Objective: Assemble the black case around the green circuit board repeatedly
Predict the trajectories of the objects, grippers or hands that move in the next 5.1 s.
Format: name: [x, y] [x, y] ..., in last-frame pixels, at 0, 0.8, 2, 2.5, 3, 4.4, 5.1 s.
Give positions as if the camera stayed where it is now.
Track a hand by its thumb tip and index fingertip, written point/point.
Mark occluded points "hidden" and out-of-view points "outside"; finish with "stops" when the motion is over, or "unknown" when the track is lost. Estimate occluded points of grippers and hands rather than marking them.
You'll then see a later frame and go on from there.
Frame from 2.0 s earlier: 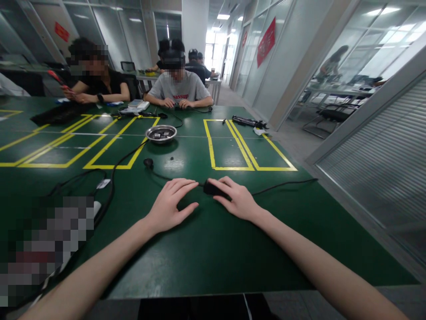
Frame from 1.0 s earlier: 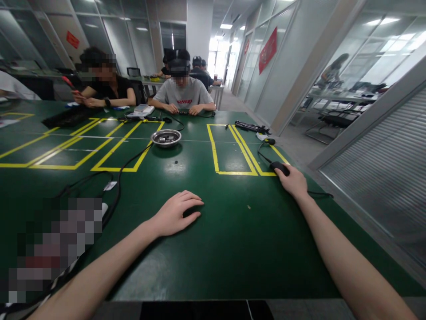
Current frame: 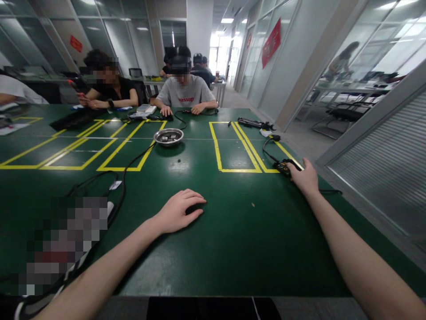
green circuit board with power cord: [284, 168] hidden [222, 201] [206, 202] [204, 201] [204, 195] [204, 207]
black case bottom half: [281, 170] hidden [217, 232] [211, 221] [208, 219] [204, 211] [204, 211]
black case top half: [291, 164] hidden [207, 194] [206, 190] [205, 188] [203, 186] [203, 186]
left hand: [201, 211]/[207, 206] [202, 211]/[206, 210] [206, 222]/[209, 197] [199, 215]/[207, 194] [196, 210]/[205, 193] [191, 196]/[194, 196] [189, 207]/[191, 209]

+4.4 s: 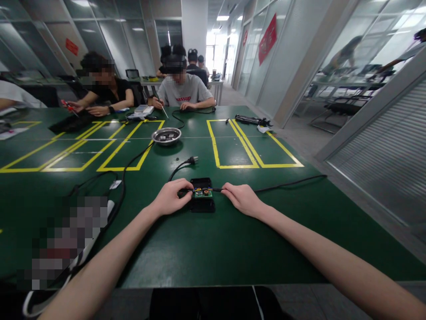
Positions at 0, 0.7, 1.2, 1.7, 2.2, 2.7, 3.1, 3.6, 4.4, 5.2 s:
green circuit board with power cord: [202, 192] [203, 203] [202, 203] [203, 201] stops
black case top half: [201, 182] [201, 182] [201, 182] [201, 182] [201, 182] [201, 182] [201, 182] [201, 185] [202, 186] [202, 192]
left hand: [190, 193]/[193, 193] [188, 203]/[190, 205] [188, 204]/[191, 205] [191, 201]/[192, 205] [193, 200]/[192, 206] [190, 201]/[189, 203] [193, 197]/[192, 195] [190, 189]/[190, 187] [191, 189]/[189, 189] [184, 189]/[189, 192]
right hand: [220, 191]/[222, 195] [219, 198]/[221, 202] [218, 203]/[221, 205] [217, 203]/[209, 201] [215, 202]/[208, 201] [215, 198]/[212, 199] [214, 197]/[210, 193] [215, 193]/[207, 191] [218, 192]/[210, 192] [220, 192]/[216, 196]

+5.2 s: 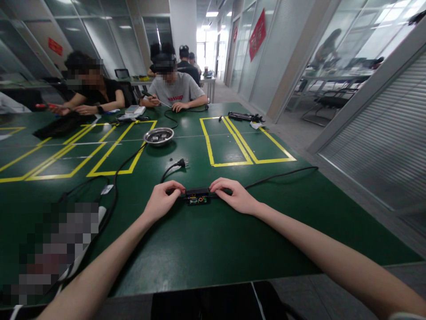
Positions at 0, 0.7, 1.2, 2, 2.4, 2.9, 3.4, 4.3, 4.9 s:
black case bottom half: [198, 203] [199, 202] [203, 204] [203, 204] [202, 206] [211, 203] [204, 201] [266, 142] [272, 158]
black case top half: [197, 192] [199, 196] [203, 199] [203, 200] [202, 201] [211, 199] [204, 196] [267, 139] [273, 155]
left hand: [179, 190]/[184, 193] [191, 197]/[189, 194] [197, 206]/[196, 197] [204, 207]/[204, 197] [203, 207]/[203, 198] [200, 206]/[210, 193] [203, 205]/[203, 191] [200, 206]/[207, 196] [200, 206]/[205, 200]
right hand: [215, 191]/[211, 195] [213, 196]/[210, 197] [210, 208]/[208, 195] [205, 206]/[203, 198] [206, 207]/[203, 198] [209, 190]/[210, 192] [210, 202]/[205, 194] [265, 146]/[267, 142] [266, 158]/[268, 153]

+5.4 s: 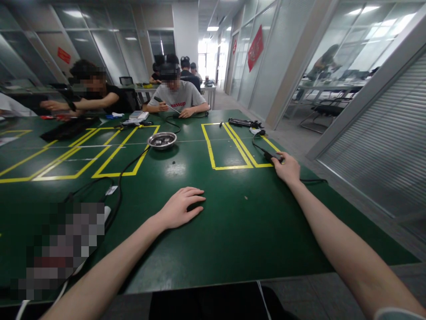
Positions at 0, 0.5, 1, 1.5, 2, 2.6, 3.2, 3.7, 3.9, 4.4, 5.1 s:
green circuit board with power cord: hidden hidden [272, 160] [273, 160] [284, 157] [212, 202] [211, 203] [210, 209] [210, 205] [208, 204] [206, 199]
black case bottom half: [272, 159] [272, 161] [269, 162] [270, 162] [271, 160] [213, 218] [212, 224] [212, 224] [212, 224] [209, 219] [208, 212]
black case top half: [273, 156] [273, 157] [274, 154] [278, 156] [277, 156] [249, 173] [202, 202] [202, 192] [204, 193] [203, 192] [205, 189]
left hand: [201, 208]/[206, 202] [201, 208]/[206, 203] [200, 208]/[206, 203] [200, 209]/[206, 202] [201, 209]/[206, 202] [205, 215]/[208, 196] [205, 222]/[204, 207] [201, 219]/[203, 193] [201, 223]/[205, 199] [201, 210]/[203, 197] [200, 204]/[201, 196]
right hand: [272, 159]/[274, 155] [269, 162]/[274, 156] [279, 153]/[280, 155] [275, 157]/[280, 155] [275, 159]/[280, 154] [220, 210]/[206, 198] [216, 209]/[210, 202] [214, 216]/[210, 209] [214, 212]/[209, 205] [214, 205]/[207, 201] [218, 199]/[213, 195]

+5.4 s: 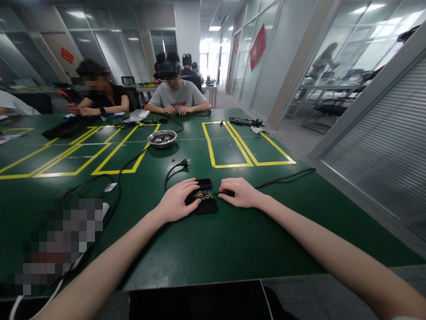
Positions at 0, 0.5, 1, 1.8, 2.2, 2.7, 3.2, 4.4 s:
green circuit board with power cord: [204, 195] [203, 195] [202, 194] [201, 206] [205, 203] [204, 204] [205, 206] [205, 195]
left hand: [199, 200]/[200, 190] [198, 200]/[202, 187] [190, 194]/[191, 192] [182, 197]/[172, 204] [187, 201]/[179, 206] [186, 205]/[177, 209] [188, 206]/[186, 209] [191, 195]/[192, 199]
right hand: [219, 195]/[222, 197] [218, 193]/[222, 195] [218, 194]/[222, 195] [217, 204]/[219, 204] [221, 200]/[224, 200] [221, 202]/[223, 202] [215, 201]/[221, 205] [210, 188]/[217, 189]

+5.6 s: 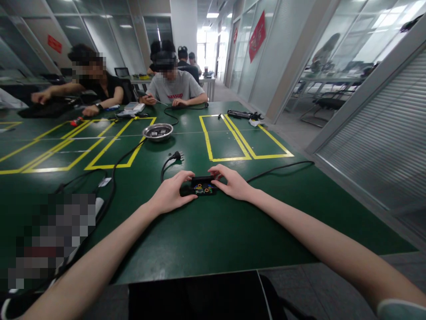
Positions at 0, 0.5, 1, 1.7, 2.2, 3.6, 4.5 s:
black case bottom half: [204, 193] [204, 193] [203, 195] [199, 197] [196, 196] [220, 168] [259, 152]
black case top half: [202, 180] [204, 184] [202, 189] [199, 192] [195, 191] [220, 165] [260, 149]
left hand: [195, 196]/[196, 177] [198, 199]/[201, 180] [197, 199]/[201, 184] [200, 201]/[199, 190] [201, 193]/[193, 200] [197, 195]/[200, 174] [199, 203]/[201, 192]
right hand: [213, 182]/[206, 175] [212, 186]/[209, 184] [210, 193]/[210, 190] [207, 193]/[201, 188] [209, 193]/[197, 191] [220, 173]/[213, 157] [257, 153]/[259, 144]

